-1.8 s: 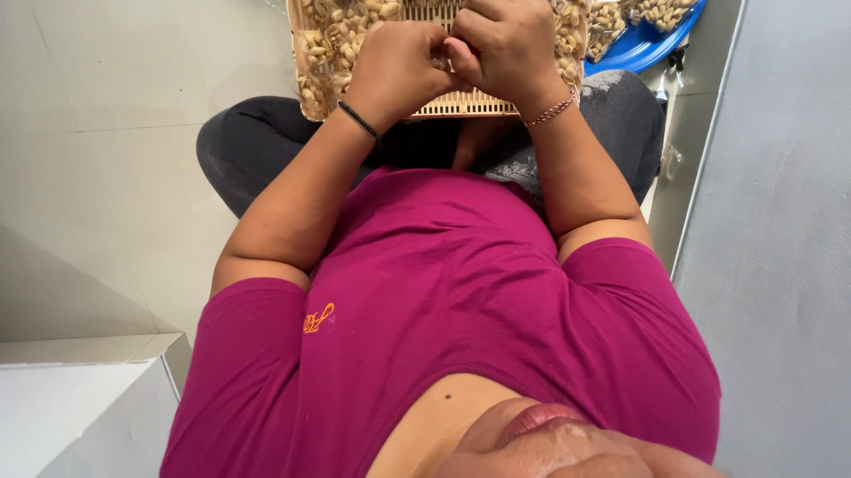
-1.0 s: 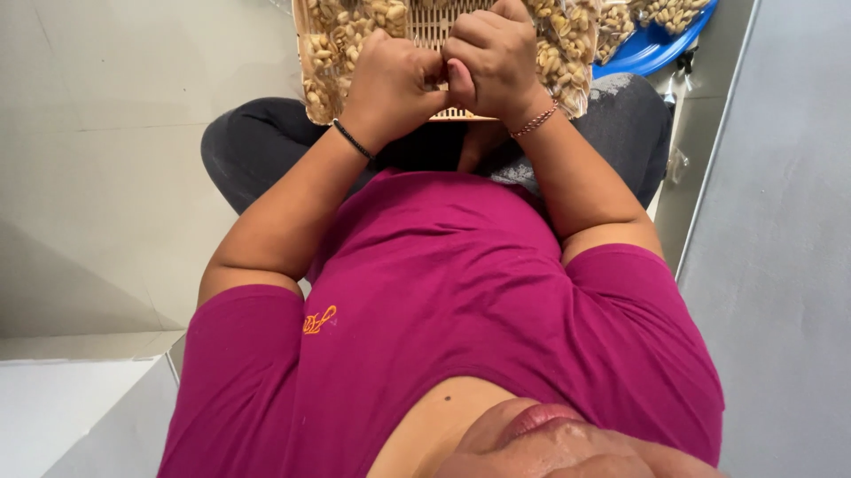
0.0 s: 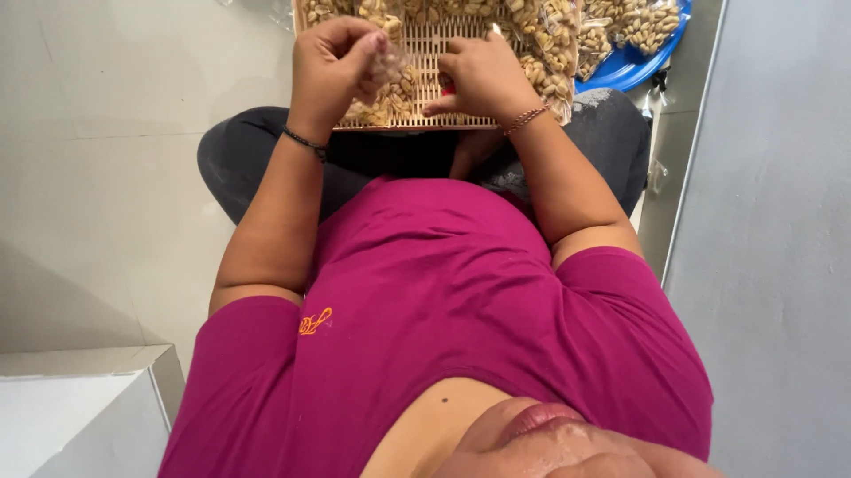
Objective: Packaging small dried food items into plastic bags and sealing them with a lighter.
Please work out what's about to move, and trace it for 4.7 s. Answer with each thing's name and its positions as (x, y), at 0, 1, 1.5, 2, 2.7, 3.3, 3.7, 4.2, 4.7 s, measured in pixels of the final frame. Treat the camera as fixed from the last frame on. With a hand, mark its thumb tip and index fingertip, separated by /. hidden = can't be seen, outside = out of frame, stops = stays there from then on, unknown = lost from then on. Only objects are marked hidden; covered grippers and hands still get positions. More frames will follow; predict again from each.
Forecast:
red stapler: (447, 90) (464, 95) stops
small clear bag of peanuts: (383, 64) (440, 51) (446, 5) (460, 0) (445, 19) (430, 24) (445, 29) (433, 33) (430, 33)
left hand: (378, 39)/(385, 38) (429, 34)/(425, 2) (439, 39)/(436, 10) (445, 40)/(444, 16) (444, 41)/(444, 36) (428, 27)/(431, 5) (419, 32)/(421, 18) (425, 39)/(424, 21) (442, 56)/(439, 28)
right hand: (423, 112)/(455, 77) (457, 24)/(453, 25) (454, 43)/(460, 22) (463, 36)/(470, 16) (458, 45)/(459, 26) (449, 50)/(463, 5) (451, 56)/(456, 29) (444, 60)/(448, 39) (451, 53)/(451, 33)

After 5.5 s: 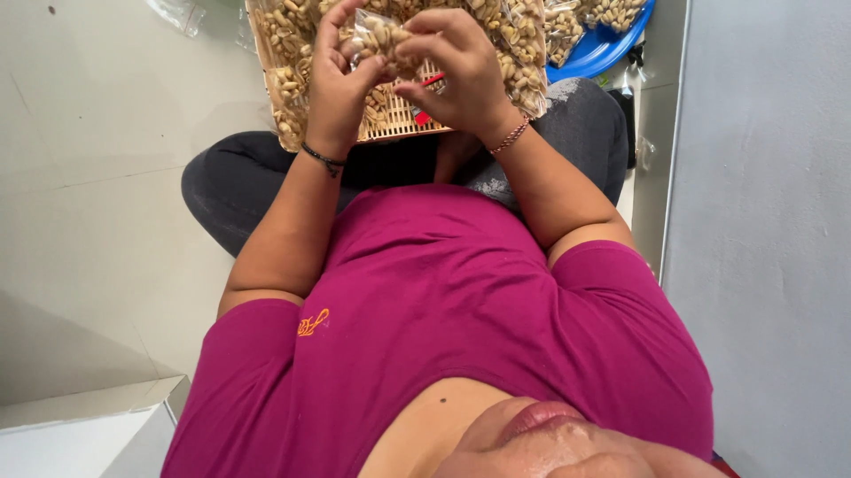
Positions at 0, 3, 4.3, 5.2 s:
left hand: (380, 65)/(358, 1) (210, 79)/(151, 59) (195, 74)/(165, 62) (373, 57)/(372, 47)

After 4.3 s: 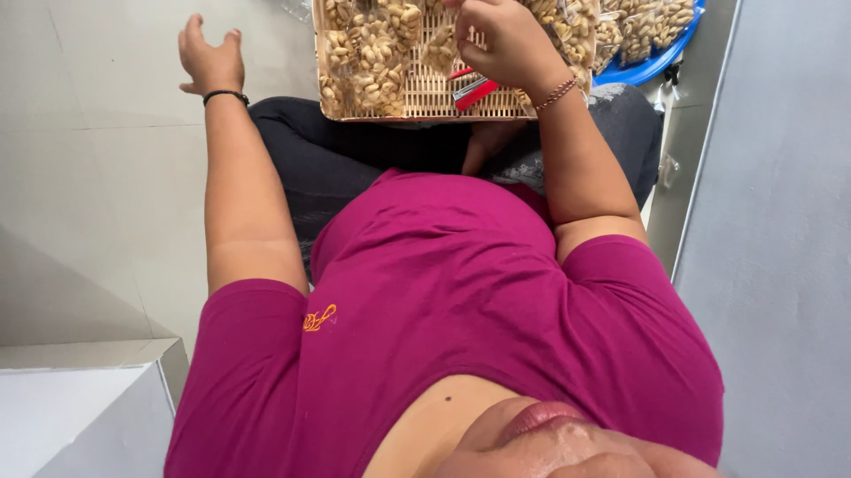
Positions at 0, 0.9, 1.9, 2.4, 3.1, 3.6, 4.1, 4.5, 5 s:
small clear bag of peanuts: (441, 45) (444, 38) (439, 56) (440, 68) (448, 84) stops
left hand: (230, 31)/(201, 15) (432, 35)/(433, 25) (415, 27)/(412, 19) (436, 36)/(436, 37) (434, 51)/(441, 47) (435, 56)/(442, 47) (433, 54)/(442, 39) (432, 53)/(437, 37) (433, 50)/(435, 35)
right hand: (462, 43)/(466, 42) (464, 46)/(469, 25) (462, 24)/(465, 24) (463, 34)/(464, 30) (454, 50)/(466, 44) (460, 53)/(464, 45) (461, 49)/(457, 31) (460, 52)/(456, 37) (467, 47)/(455, 31)

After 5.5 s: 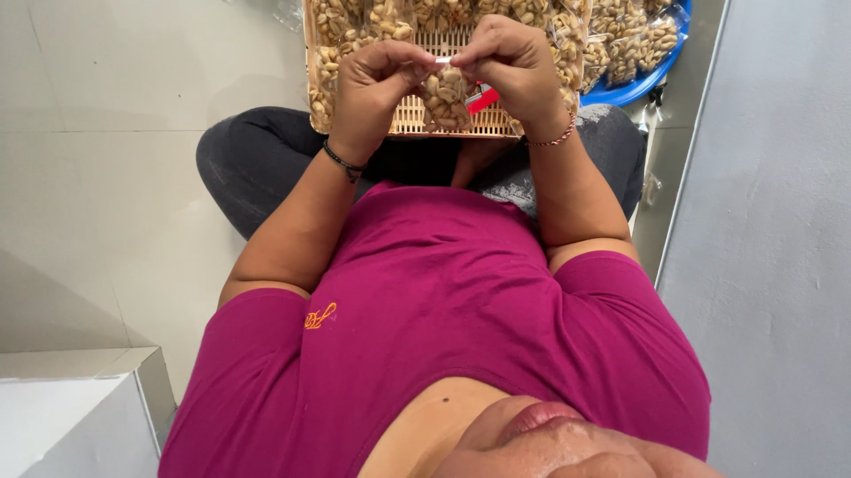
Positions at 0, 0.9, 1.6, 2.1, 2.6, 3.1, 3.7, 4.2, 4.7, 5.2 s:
small clear bag of peanuts: (447, 96) (442, 97) (424, 95) (421, 92) (424, 89) (421, 90) (416, 90) (416, 89) (421, 90) (412, 83)
left hand: (425, 67)/(428, 60) (433, 70)/(423, 70) (432, 70)/(425, 66) (416, 61)/(415, 49) (428, 69)/(431, 71) (415, 59)/(429, 69) (402, 54)/(427, 68) (400, 53)/(426, 68) (415, 61)/(428, 64) (408, 62)/(415, 65)
right hand: (461, 66)/(461, 63) (461, 71)/(455, 78) (443, 76)/(442, 69) (441, 75)/(447, 75) (439, 74)/(443, 75) (438, 75)/(451, 77) (435, 74)/(454, 77) (436, 73)/(453, 77) (446, 67)/(455, 72) (438, 75)/(451, 76)

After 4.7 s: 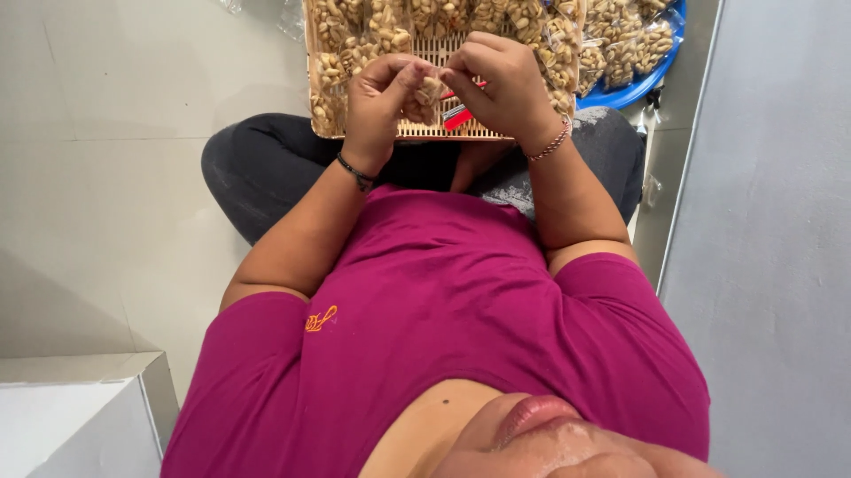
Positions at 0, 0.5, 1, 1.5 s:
red stapler: (457, 114) (457, 114) (457, 105) (520, 18)
small clear bag of peanuts: (422, 96) (413, 89) (370, 66) (365, 63)
left hand: (415, 68)/(428, 71) (408, 69)/(416, 72) (345, 39)/(355, 43) (338, 35)/(351, 41)
right hand: (445, 74)/(455, 78) (438, 81)/(451, 82) (471, 112)/(458, 93) (549, 5)/outside

